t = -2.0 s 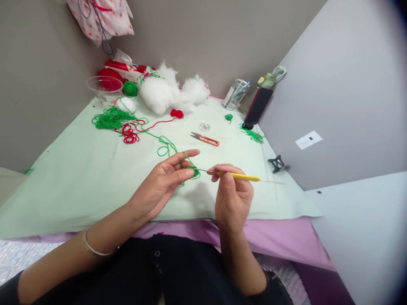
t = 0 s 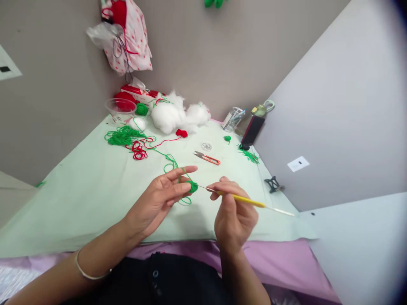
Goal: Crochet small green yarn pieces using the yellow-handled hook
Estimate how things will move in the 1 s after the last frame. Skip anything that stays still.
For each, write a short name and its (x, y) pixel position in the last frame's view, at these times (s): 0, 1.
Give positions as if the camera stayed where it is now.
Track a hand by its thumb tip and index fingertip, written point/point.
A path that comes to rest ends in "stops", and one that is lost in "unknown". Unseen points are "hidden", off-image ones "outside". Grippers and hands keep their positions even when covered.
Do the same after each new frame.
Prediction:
yellow-handled crochet hook: (247, 201) (225, 180)
left hand: (197, 185)/(199, 170) (187, 187)/(191, 170)
right hand: (220, 191)/(210, 188) (215, 177)/(204, 179)

